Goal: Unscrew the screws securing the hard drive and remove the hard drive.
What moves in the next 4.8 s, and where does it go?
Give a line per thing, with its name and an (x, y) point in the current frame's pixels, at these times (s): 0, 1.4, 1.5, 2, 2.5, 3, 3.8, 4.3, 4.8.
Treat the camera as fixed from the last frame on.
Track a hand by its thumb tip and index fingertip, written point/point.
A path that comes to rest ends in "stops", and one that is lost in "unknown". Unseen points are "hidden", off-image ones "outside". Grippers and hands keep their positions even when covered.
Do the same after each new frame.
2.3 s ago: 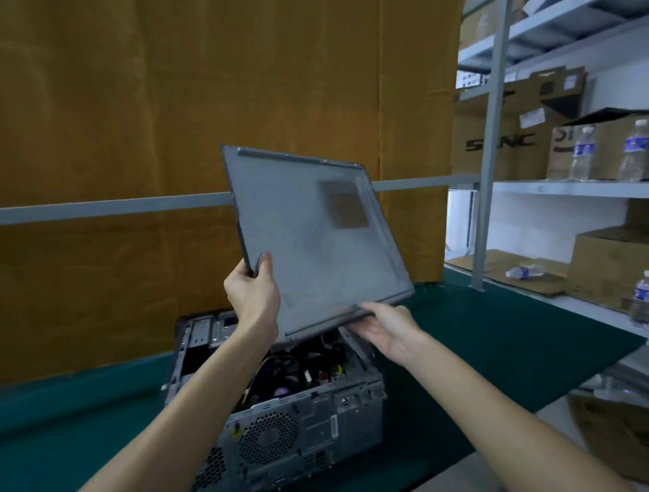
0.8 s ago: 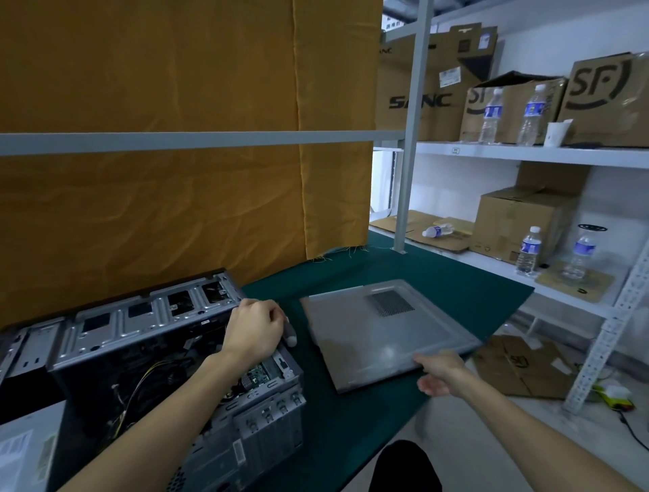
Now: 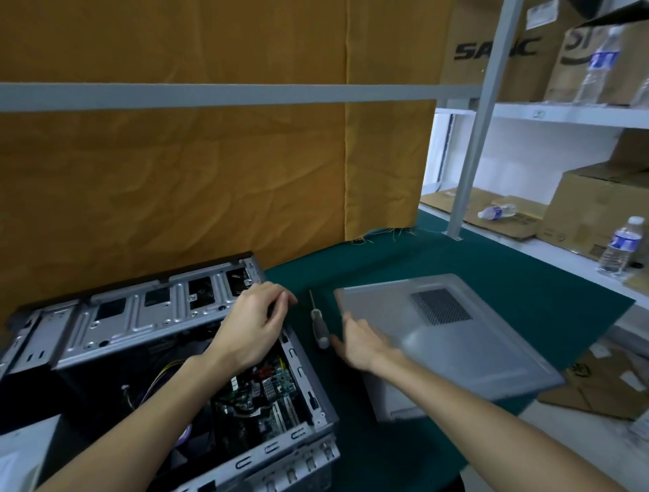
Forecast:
grey metal side panel: (441, 343) (426, 371) (418, 369) (400, 361) (397, 346) stops
grey and white screwdriver: (319, 326) (336, 340) (330, 341) (324, 338) (333, 291) (272, 266) (215, 277) (184, 226) (174, 228)
left hand: (285, 291)/(294, 301) (283, 292)/(292, 305) (283, 291)/(291, 304) (282, 294)/(290, 304) (244, 297)/(252, 289) (213, 334)/(214, 287) (172, 282)/(183, 262) (180, 286)/(182, 285) (178, 285)/(186, 286)
right hand: (333, 333)/(347, 322) (344, 351)/(342, 353) (335, 351)/(337, 354) (324, 346)/(321, 336) (322, 300)/(322, 303) (265, 275)/(271, 274) (198, 292)/(212, 264) (157, 217)/(172, 204) (143, 221)/(159, 202)

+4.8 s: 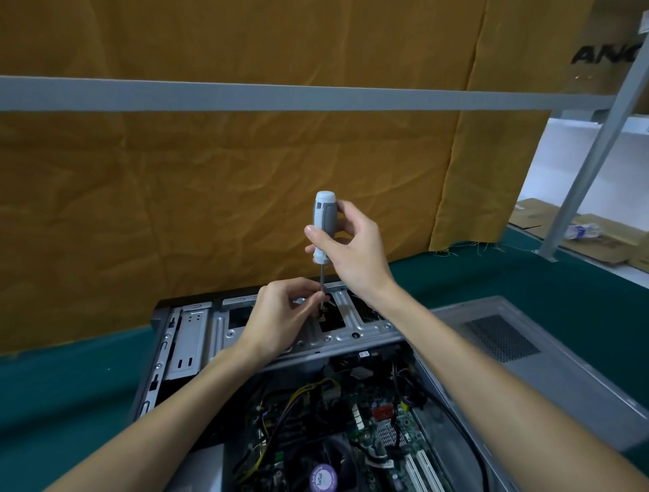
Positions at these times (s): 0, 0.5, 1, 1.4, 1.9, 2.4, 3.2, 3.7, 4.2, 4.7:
grey and white screwdriver: (323, 233) (312, 235) (318, 235) (318, 235) (324, 234) (310, 234) (321, 238) stops
right hand: (309, 226)/(319, 208) (288, 230)/(310, 216) (302, 231)/(302, 214) (300, 232)/(303, 216) (300, 227)/(317, 214) (291, 217)/(300, 208) (296, 202)/(309, 213) (286, 207)/(303, 212) (299, 202)/(304, 214) (310, 200)/(312, 214)

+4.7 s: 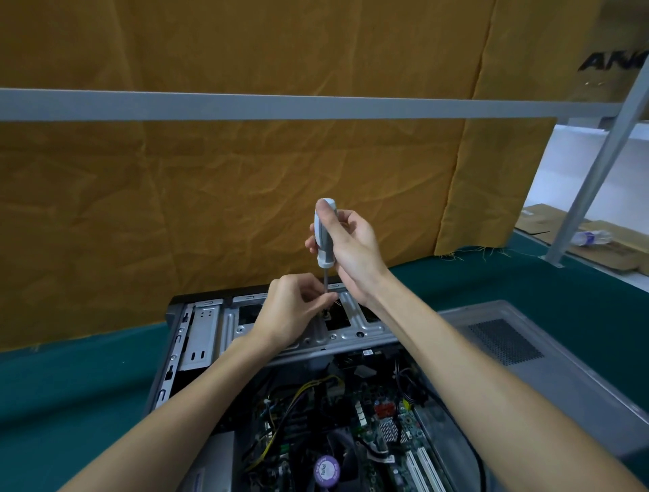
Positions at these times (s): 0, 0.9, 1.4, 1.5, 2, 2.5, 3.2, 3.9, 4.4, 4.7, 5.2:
left hand: (336, 293)/(329, 298) (333, 299)/(338, 293) (334, 302)/(331, 301) (336, 302)/(327, 304) (333, 303)/(325, 308) (331, 311)/(324, 308) (328, 312)/(323, 309) (319, 313)/(328, 309) (322, 313)/(327, 307) stops
right hand: (317, 204)/(319, 217) (316, 209)/(310, 226) (314, 213)/(312, 223) (307, 217)/(315, 223) (303, 220)/(317, 216) (317, 215)/(312, 223) (312, 214)/(306, 224) (318, 211)/(309, 225) (323, 207)/(314, 223) (333, 203)/(304, 226) (314, 216)/(315, 230)

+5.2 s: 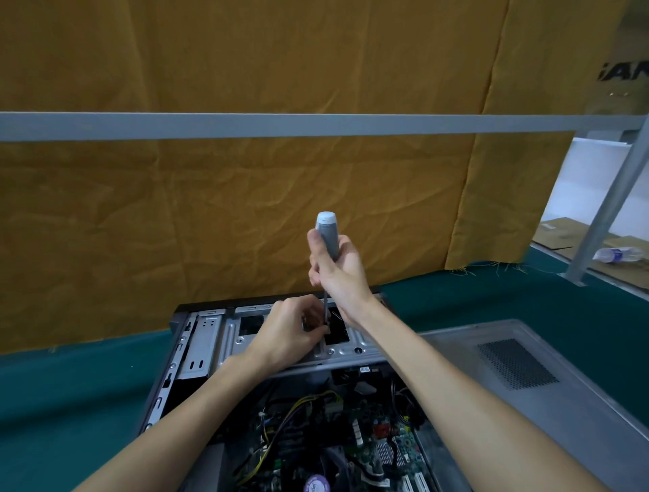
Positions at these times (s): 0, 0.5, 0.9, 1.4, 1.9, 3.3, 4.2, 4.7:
grey and white screwdriver: (327, 250) (358, 263) (397, 273) (418, 308) (426, 294) (382, 252) (393, 251) (383, 249)
small silver screw: (327, 330) (319, 286) (347, 298) (381, 313) (414, 328) hidden hidden hidden
left hand: (326, 327)/(325, 322) (319, 282)/(324, 281) (338, 285)/(344, 293) (336, 315)/(343, 299) (335, 317)/(343, 301) (373, 315)/(384, 310) (386, 307)/(398, 305) (387, 305)/(393, 306)
right hand: (311, 231)/(314, 244) (329, 276)/(339, 279) (374, 278)/(393, 294) (420, 320)/(418, 314) (409, 299)/(421, 309) (382, 213)/(368, 231) (386, 214)/(376, 233) (387, 212)/(370, 235)

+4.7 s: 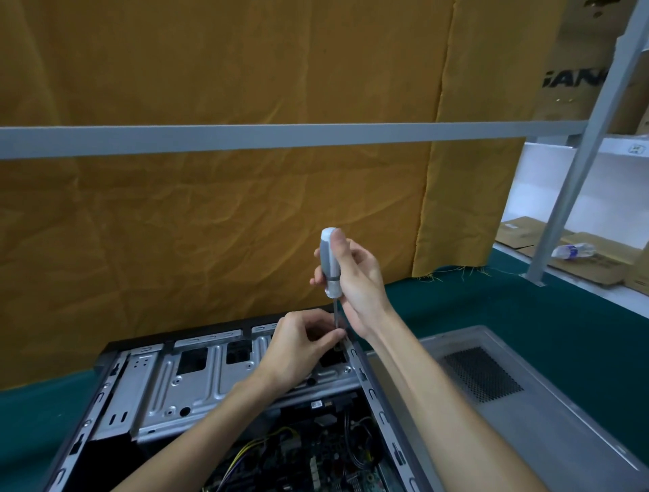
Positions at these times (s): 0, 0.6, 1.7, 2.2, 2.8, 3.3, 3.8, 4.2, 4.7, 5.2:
grey and white screwdriver: (332, 270) (341, 270) (339, 264) (346, 264) (338, 264) (332, 265) (343, 265) (331, 263) (339, 262) (359, 307)
left hand: (343, 327)/(349, 328) (343, 327)/(351, 326) (339, 326)/(346, 322) (342, 329)/(344, 328) (340, 335)/(337, 336) (339, 341)/(341, 339) (338, 341)/(340, 338) (338, 341)/(338, 340) (340, 340)/(339, 338) (345, 346)/(341, 347)
right hand: (332, 230)/(318, 254) (353, 229)/(326, 250) (338, 239)/(325, 247) (330, 247)/(330, 260) (337, 241)/(328, 260) (349, 238)/(308, 258) (350, 241)/(326, 259) (335, 245)/(319, 263) (353, 240)/(316, 259) (339, 318)/(345, 320)

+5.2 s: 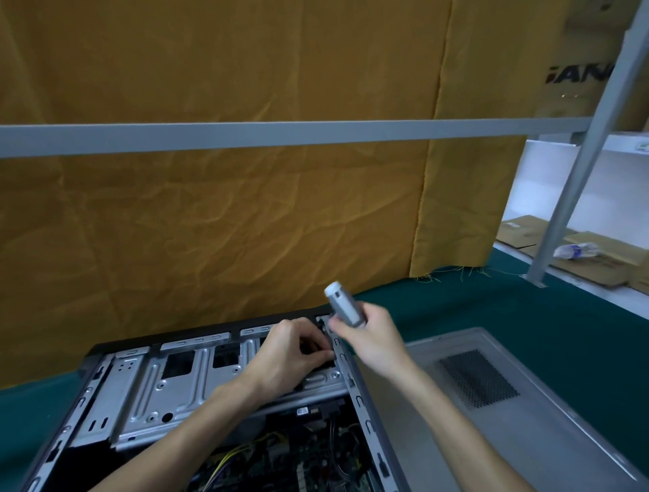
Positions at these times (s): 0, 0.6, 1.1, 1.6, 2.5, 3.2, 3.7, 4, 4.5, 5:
grey and white screwdriver: (349, 310) (359, 312) (391, 332) (387, 318) (270, 292) (258, 297) (241, 298) (234, 302) (249, 300) (255, 299)
small silver screw: (333, 352) (331, 326) (359, 336) (381, 343) hidden hidden hidden hidden hidden hidden
left hand: (335, 351)/(330, 352) (329, 330)/(330, 323) (313, 332)/(319, 313) (310, 332)/(318, 313) (271, 381)/(268, 383) (267, 382)/(264, 386) (268, 377)/(279, 380) (270, 368)/(269, 383) (271, 365)/(280, 363) (270, 356)/(280, 360)
right hand: (328, 321)/(335, 323) (333, 326)/(335, 327) (390, 340)/(391, 340) (375, 329)/(382, 331) (258, 256)/(271, 307) (236, 270)/(248, 312) (216, 244)/(236, 296) (210, 247)/(220, 283) (255, 238)/(231, 281) (256, 257)/(240, 271)

